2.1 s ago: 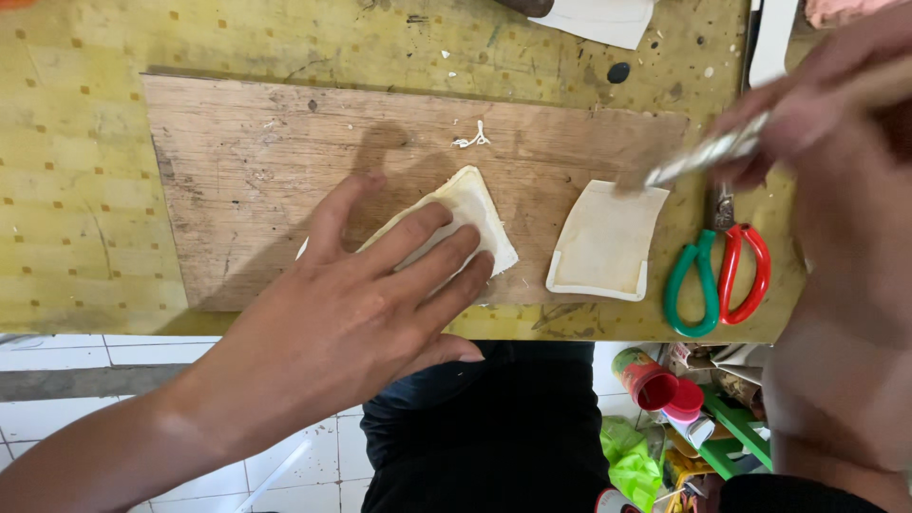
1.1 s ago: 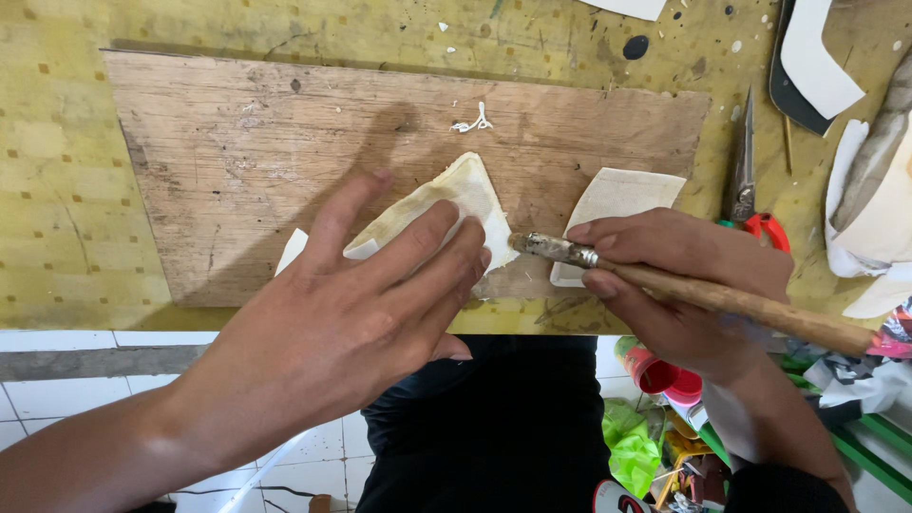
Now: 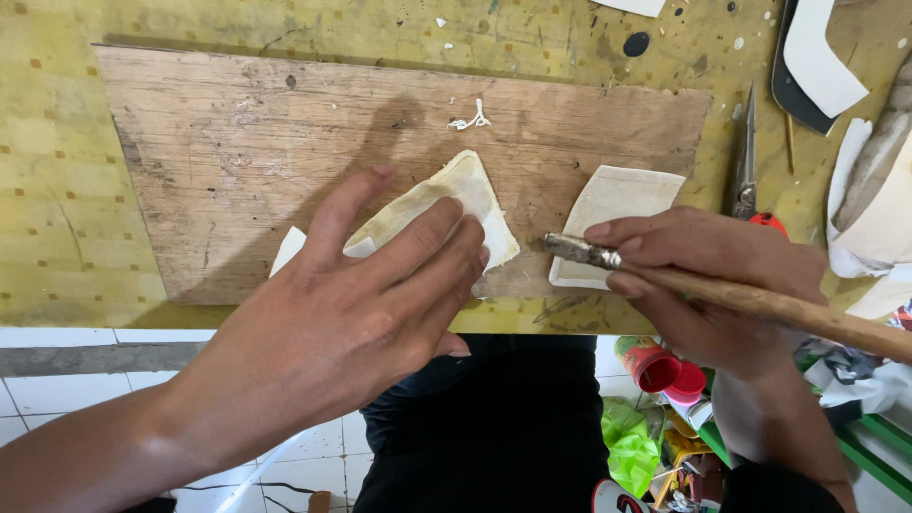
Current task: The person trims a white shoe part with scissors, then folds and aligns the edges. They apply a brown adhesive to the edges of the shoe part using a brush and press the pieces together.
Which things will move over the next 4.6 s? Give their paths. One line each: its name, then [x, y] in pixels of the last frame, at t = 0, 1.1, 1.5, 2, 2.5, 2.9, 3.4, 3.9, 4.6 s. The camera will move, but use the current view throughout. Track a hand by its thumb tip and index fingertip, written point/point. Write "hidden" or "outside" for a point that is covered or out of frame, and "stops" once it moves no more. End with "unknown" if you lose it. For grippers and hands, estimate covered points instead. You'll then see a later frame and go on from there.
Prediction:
wooden-handled glue brush: [727, 295] [691, 285] [716, 299] [644, 330] [673, 335] [642, 328] [690, 274] [644, 294] [652, 270]
left hand: [468, 324]/[469, 238] [469, 328]/[460, 237] [469, 333]/[457, 239] [461, 328]/[458, 233] [465, 327]/[463, 234] [455, 325]/[465, 238] [442, 345]/[459, 272] stops
right hand: [607, 268]/[624, 257] [586, 269]/[600, 256] [596, 279]/[615, 270] [550, 313]/[568, 291] [564, 309]/[586, 297] [545, 313]/[559, 293] [578, 270]/[608, 246] [547, 297]/[556, 273] [552, 278]/[566, 254]

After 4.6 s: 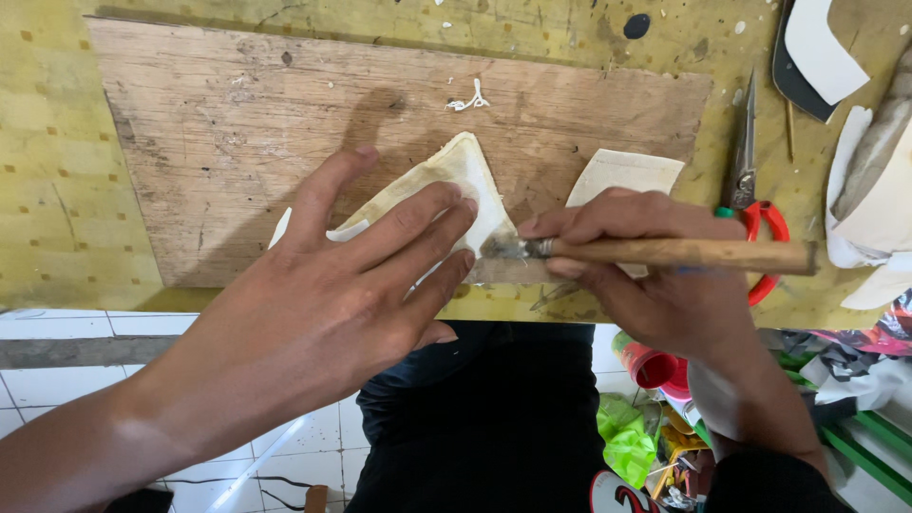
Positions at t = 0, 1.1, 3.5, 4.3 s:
wooden-handled glue brush: [653, 252] [731, 218] hidden [549, 294]
long white shoe part with cream lining: [416, 214] [418, 211] [256, 155] [323, 228]
left hand: [445, 322]/[455, 249] [455, 314]/[460, 252] [406, 250]/[190, 212] [380, 308]/[326, 287]
right hand: [552, 262]/[566, 236] [604, 224]/[657, 195] outside [474, 282]/[463, 255]

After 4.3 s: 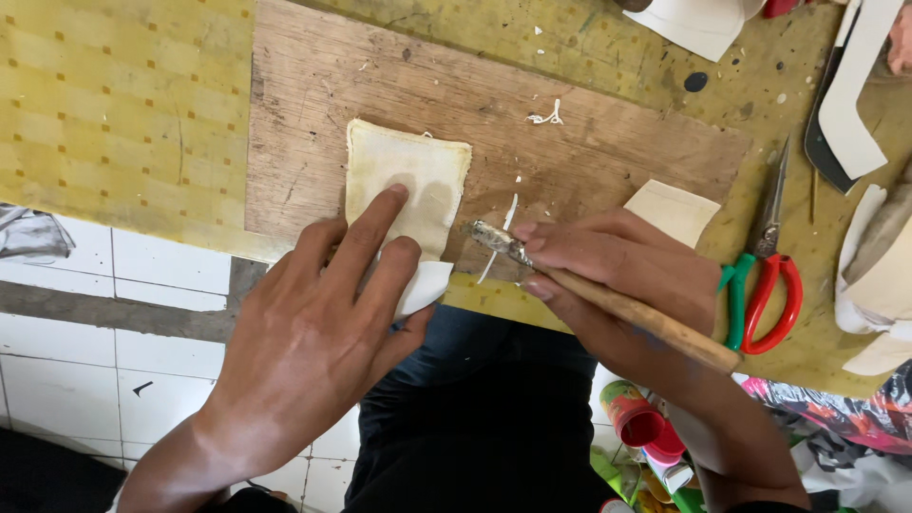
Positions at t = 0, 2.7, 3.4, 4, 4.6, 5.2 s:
wooden-handled glue brush: [601, 296] hidden [605, 321] [591, 320] [600, 318] [663, 255]
long white shoe part with cream lining: [402, 214] [430, 213] [433, 211] stops
left hand: [433, 294]/[396, 265] [372, 289]/[400, 290] [381, 291]/[399, 287] [381, 286]/[395, 288] [374, 280]/[401, 288] [367, 291]/[415, 287]
right hand: [533, 279]/[534, 251] [825, 205]/[823, 193] [529, 302]/[540, 285] [525, 294]/[535, 279] [541, 291]/[551, 278] [581, 243]/[601, 218]

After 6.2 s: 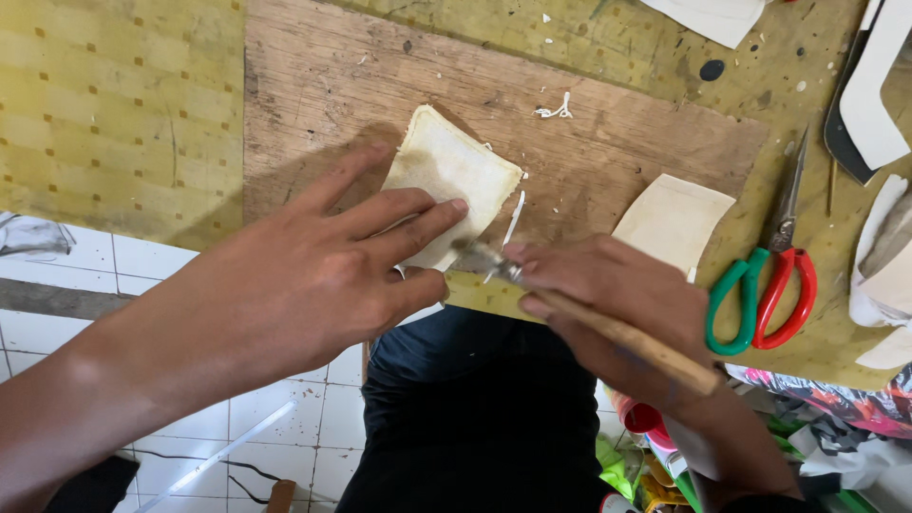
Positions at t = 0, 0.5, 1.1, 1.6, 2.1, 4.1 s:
wooden-handled glue brush: [587, 315] [648, 288] [826, 221] [800, 174] [779, 136] outside
long white shoe part with cream lining: [439, 209] [442, 209] [442, 213] [442, 211] [445, 203] [416, 214]
left hand: [374, 284]/[421, 285] [371, 286]/[418, 288] [364, 263]/[416, 281] [402, 270]/[424, 262] [387, 259]/[437, 247] [394, 275]/[404, 278]
right hand: [526, 306]/[520, 284] [575, 261]/[580, 245] [731, 178]/[766, 143] unknown

